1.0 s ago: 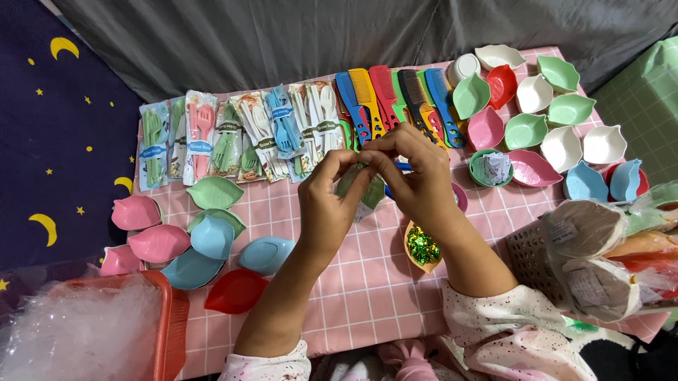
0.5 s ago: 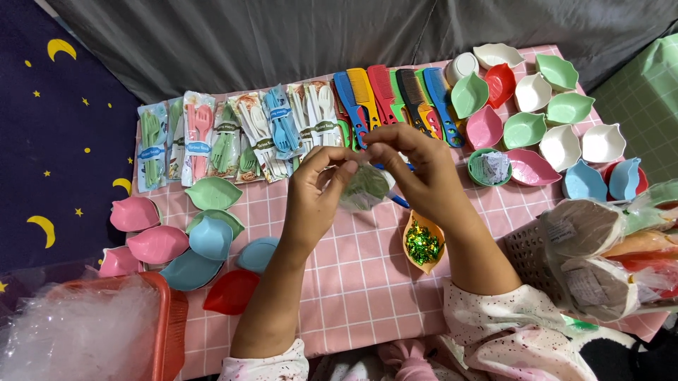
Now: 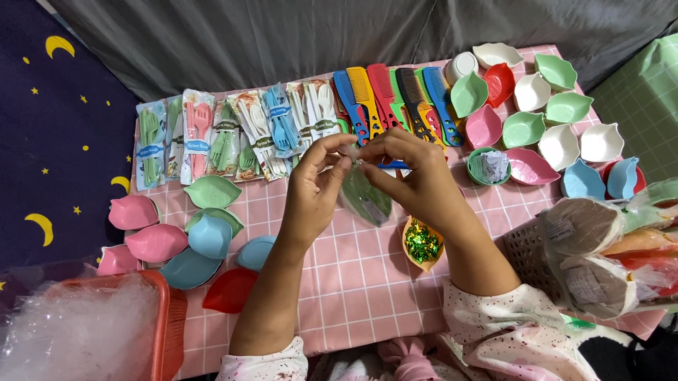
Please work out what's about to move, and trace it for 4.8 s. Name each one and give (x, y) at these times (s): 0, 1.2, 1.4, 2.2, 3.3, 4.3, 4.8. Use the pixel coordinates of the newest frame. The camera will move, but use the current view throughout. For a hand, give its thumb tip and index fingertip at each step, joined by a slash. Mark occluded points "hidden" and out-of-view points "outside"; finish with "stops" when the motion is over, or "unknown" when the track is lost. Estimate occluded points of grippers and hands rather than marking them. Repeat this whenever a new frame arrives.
green leaf-shaped dish in clear plastic bag: (367, 194) (366, 197) (362, 195) (350, 176) (366, 175) (360, 181) (376, 166)
left hand: (347, 158)/(357, 139) (349, 161)/(349, 165) (346, 159)/(348, 161) (358, 163)/(356, 147) (383, 167)/(374, 150) (371, 169)/(360, 159) (345, 158)/(345, 155)
right hand: (359, 168)/(357, 161) (368, 165)/(364, 159) (363, 165)/(360, 159) (363, 149)/(357, 145) (378, 149)/(382, 151) (377, 161)/(373, 158) (354, 171)/(361, 150)

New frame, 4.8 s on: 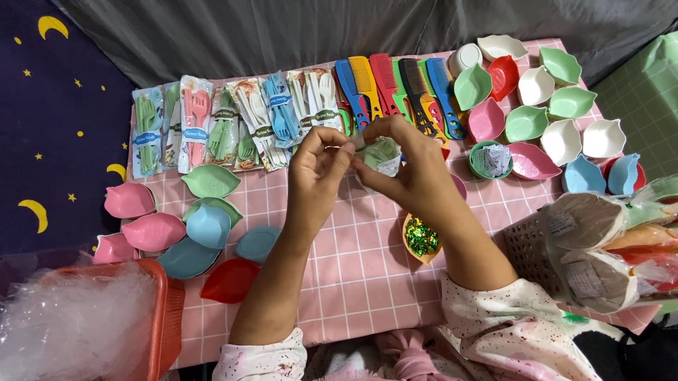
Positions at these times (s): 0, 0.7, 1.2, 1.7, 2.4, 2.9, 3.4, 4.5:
green leaf-shaped dish in clear plastic bag: (379, 156) (372, 161) (367, 163) (369, 161) (345, 166) (356, 96) (369, 126) (525, 249)
left hand: (348, 147)/(348, 143) (346, 142)/(342, 143) (344, 141)/(338, 143) (341, 141)/(343, 138) (292, 123)/(293, 121) (345, 154)/(294, 111) (361, 161)/(339, 118) (470, 267)/(486, 230)
right hand: (357, 160)/(364, 139) (357, 146)/(363, 142) (350, 147)/(356, 146) (354, 146)/(360, 142) (384, 167)/(377, 150) (387, 127)/(390, 122) (414, 144)/(408, 140) (545, 265)/(548, 232)

